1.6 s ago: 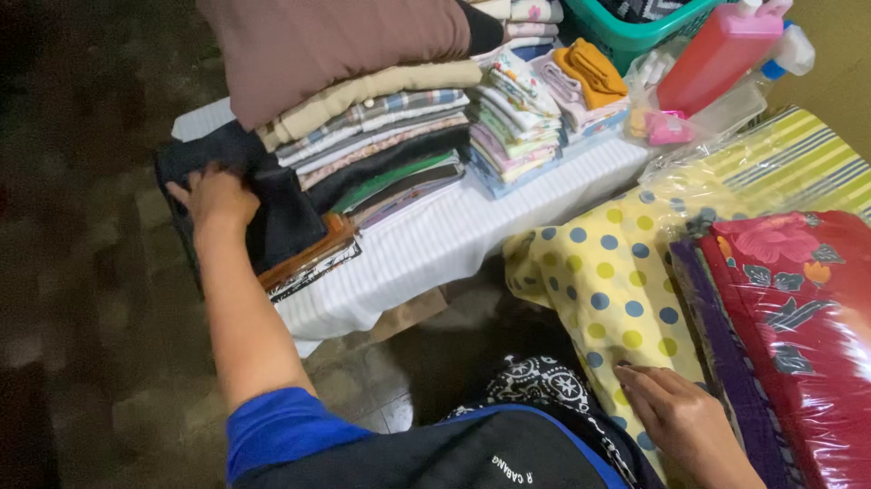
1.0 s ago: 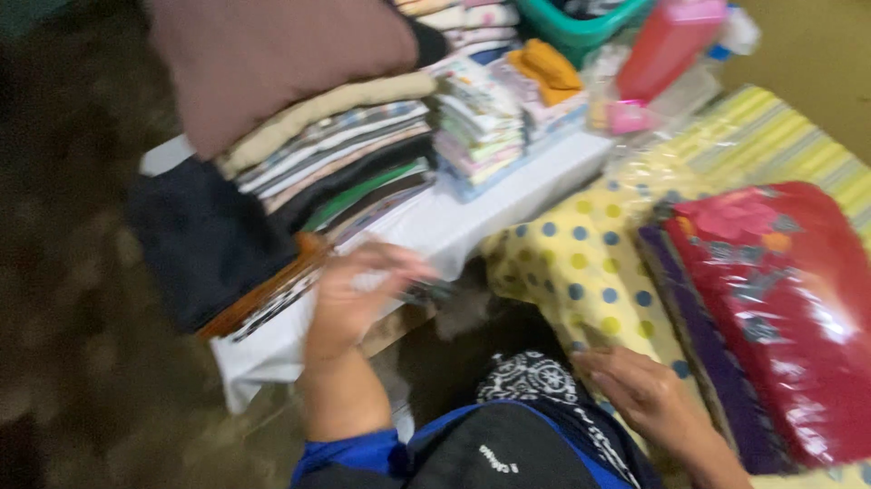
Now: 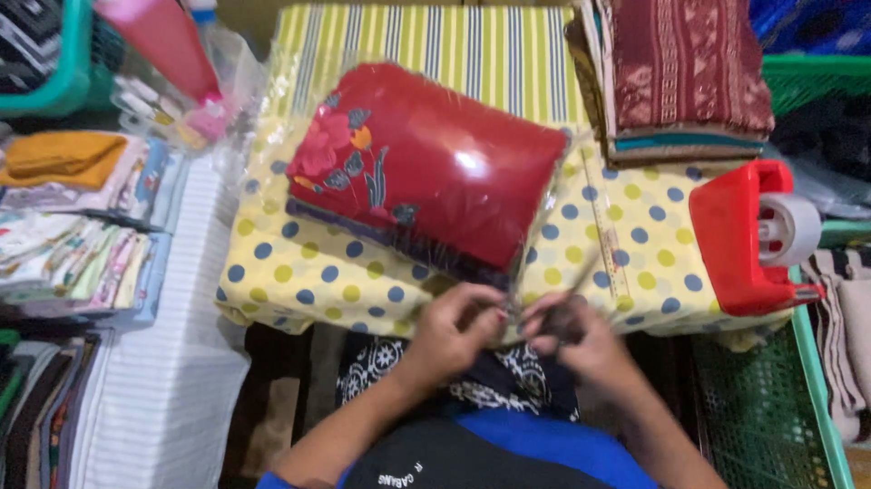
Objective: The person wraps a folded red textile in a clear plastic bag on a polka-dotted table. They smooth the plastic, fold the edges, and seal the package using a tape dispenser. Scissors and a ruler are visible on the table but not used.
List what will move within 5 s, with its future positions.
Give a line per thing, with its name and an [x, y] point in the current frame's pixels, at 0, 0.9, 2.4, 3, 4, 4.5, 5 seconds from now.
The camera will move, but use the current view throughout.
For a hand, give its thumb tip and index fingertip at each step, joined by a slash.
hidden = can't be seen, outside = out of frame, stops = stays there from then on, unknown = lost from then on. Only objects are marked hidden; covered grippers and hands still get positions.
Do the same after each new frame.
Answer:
folded red floral textile bundle in clear plastic bag: [425, 174] [406, 147] [415, 155] [411, 155] [419, 152] [409, 171] [426, 168]
black-handled scissors: [568, 304] [515, 255] [460, 330] [533, 265] [664, 185] [641, 259] [617, 237]
left hand: [503, 317]/[507, 301] [401, 292]/[410, 294] [428, 311]/[425, 325] [328, 306]/[334, 309] [523, 222]/[534, 183] [578, 199]/[576, 191] [591, 195]/[591, 189]
right hand: [532, 345]/[537, 306] [494, 292]/[493, 256] [454, 354]/[453, 336] [520, 302]/[515, 270] [624, 193]/[633, 187] [643, 288]/[646, 269] [604, 245]/[610, 257]

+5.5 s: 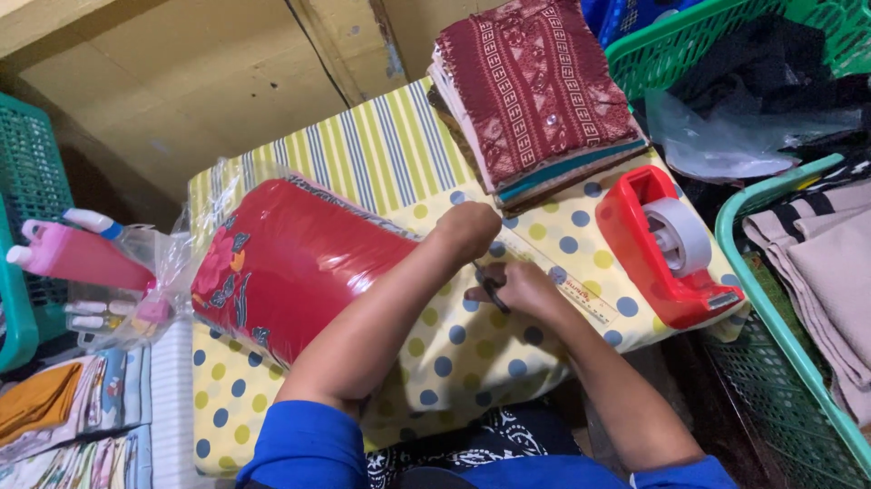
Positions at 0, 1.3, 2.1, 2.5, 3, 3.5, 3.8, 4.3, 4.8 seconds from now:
folded red floral textile bundle in clear plastic bag: [302, 269] [245, 318] [245, 318] [280, 295] [274, 272] [278, 260] [280, 265] [306, 256] [315, 256]
black-handled scissors: [487, 287] [494, 252] [518, 270] stops
left hand: [473, 236]/[477, 233] outside [166, 351]/[152, 329] [199, 253]/[213, 259] [243, 360]/[273, 364] [237, 336]/[256, 336] [261, 339]/[277, 358] [296, 368]/[303, 373] [309, 363]/[320, 359]
right hand: [459, 304]/[485, 294] [507, 291]/[526, 267] [384, 346]/[407, 307] [369, 333]/[385, 302] [371, 162]/[376, 149] [311, 368]/[275, 333] [354, 337]/[311, 322] [446, 331]/[453, 327] [442, 321]/[449, 326]

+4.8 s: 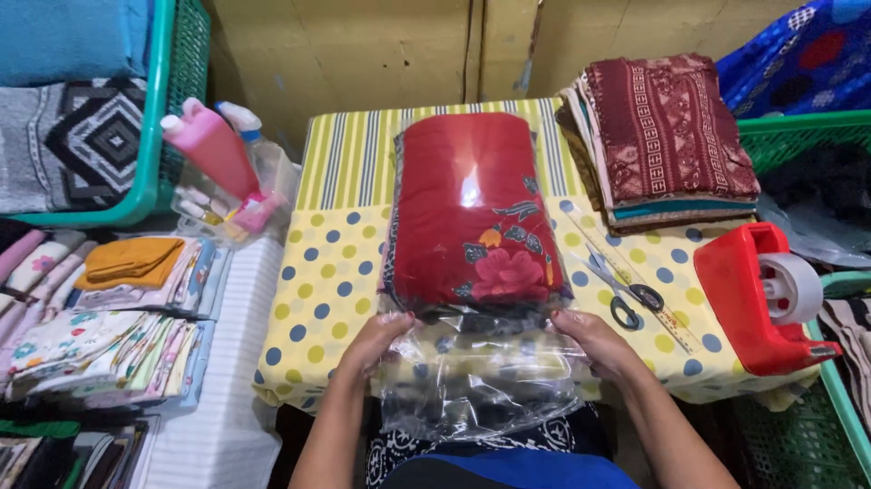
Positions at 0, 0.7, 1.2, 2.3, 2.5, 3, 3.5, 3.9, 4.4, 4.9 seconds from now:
folded red floral textile bundle in clear plastic bag: [472, 217] [486, 212] [505, 293] [482, 130] [475, 80] [466, 183] [472, 185] [478, 185] [473, 194] [470, 186]
left hand: [413, 313]/[410, 317] [399, 252]/[398, 268] [347, 118]/[366, 146] [327, 13]/[346, 32] [352, 82]/[353, 88] [383, 282]/[390, 297] [395, 321]/[393, 319] [418, 429]/[385, 366] [379, 419]/[379, 419] [483, 396]/[483, 373]
right hand: [553, 313]/[549, 322] [600, 218]/[606, 228] [671, 69]/[672, 108] outside [611, 13]/[589, 44] [572, 251]/[569, 263] [576, 314]/[579, 310] [599, 379]/[601, 324] [609, 371]/[610, 373] [624, 408]/[639, 428]

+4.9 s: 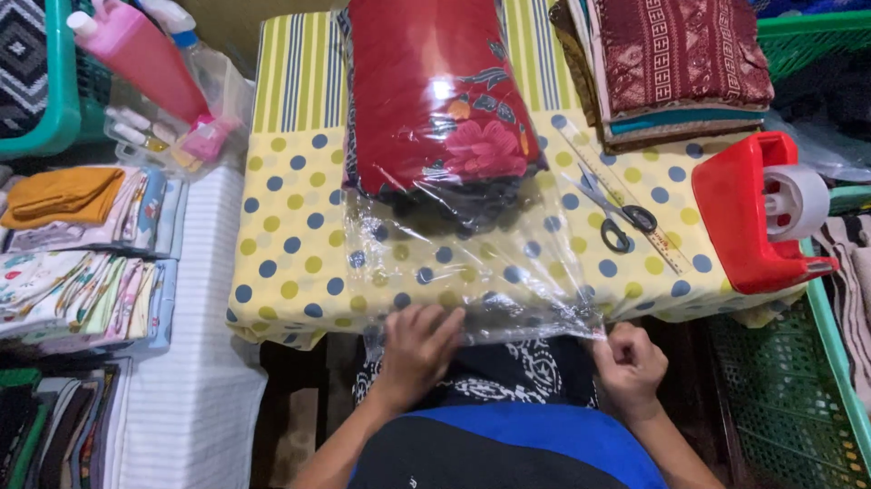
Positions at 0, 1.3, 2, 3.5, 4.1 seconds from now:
folded red floral textile bundle in clear plastic bag: [438, 102] [434, 109] [436, 107] [444, 126] [442, 119]
left hand: [460, 333]/[459, 309] [478, 333]/[474, 325] [473, 250]/[470, 237] [385, 354]/[380, 351] [365, 370]/[359, 381]
right hand: [602, 335]/[616, 352] [484, 235]/[478, 239] [477, 242]/[474, 231] [568, 337]/[600, 314] [552, 342]/[565, 317]

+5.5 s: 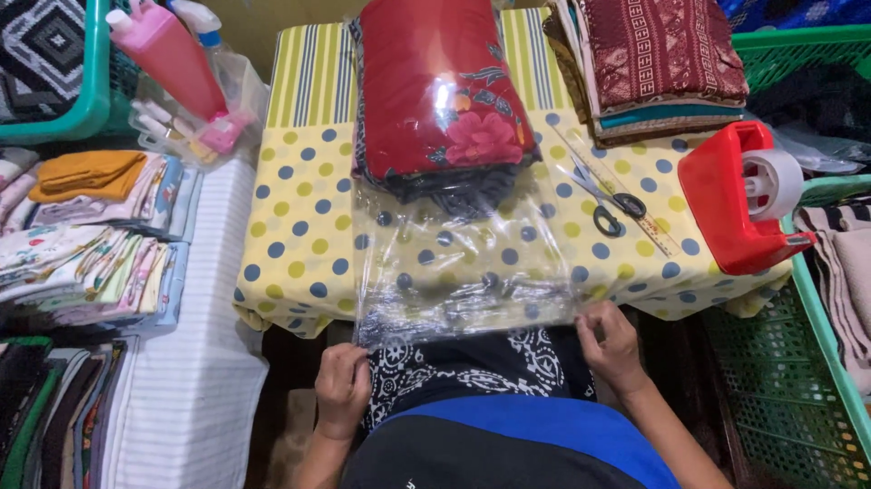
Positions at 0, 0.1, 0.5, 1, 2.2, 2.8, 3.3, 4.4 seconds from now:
clear plastic ruler: [614, 190] [614, 190] [614, 190] [614, 190] [615, 200] [654, 161] [576, 221] [516, 304]
left hand: [359, 359]/[363, 351] [351, 366]/[355, 351] [379, 301]/[378, 303] [365, 333]/[367, 328] [346, 340]/[357, 334] [365, 327]/[375, 316] [377, 325]/[384, 326] [454, 308]/[470, 296]
right hand: [580, 320]/[589, 328] [590, 326]/[602, 329] [553, 284]/[559, 275] [579, 305]/[583, 292] [652, 280]/[654, 278] [683, 262]/[686, 249] [564, 311]/[566, 315] [585, 299]/[595, 277]

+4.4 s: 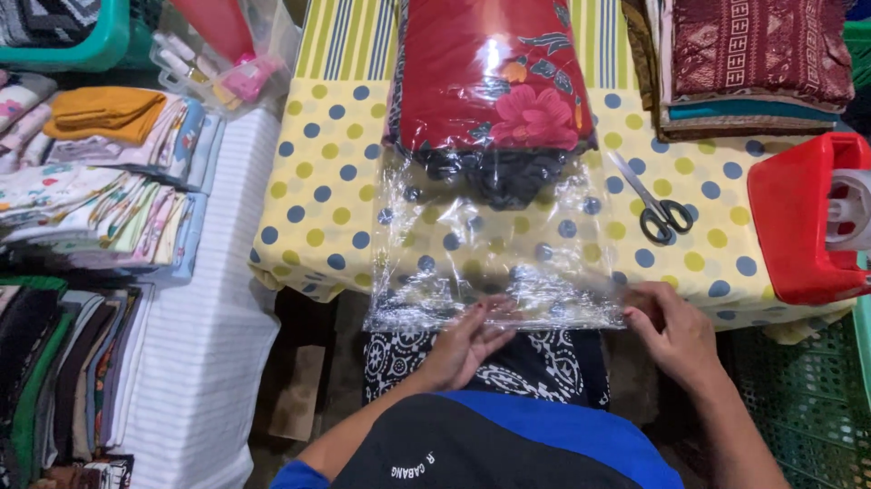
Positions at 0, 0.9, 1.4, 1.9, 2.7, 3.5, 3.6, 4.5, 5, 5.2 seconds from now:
folded red floral textile bundle in clear plastic bag: [490, 82] [490, 82] [507, 86] [505, 85] [508, 88] [506, 86] stops
clear plastic ruler: [544, 306] [518, 312] [520, 313] [525, 312] [526, 309] [522, 309] [524, 309] [521, 304] [522, 296] [520, 297]
left hand: [482, 305]/[500, 293] [476, 310]/[492, 300] [479, 315]/[501, 305] [485, 312]/[503, 307] [481, 307]/[496, 315] [481, 310]/[493, 318] [482, 308]/[494, 317] [497, 342]/[500, 327] [486, 300]/[487, 305] [484, 298]/[483, 301]
right hand: [623, 314]/[638, 292] [600, 297]/[603, 278] [612, 311]/[609, 311] [617, 341]/[616, 324] [628, 307]/[635, 287] [616, 295]/[610, 290] [616, 295]/[611, 289] [619, 293]/[621, 287] stops

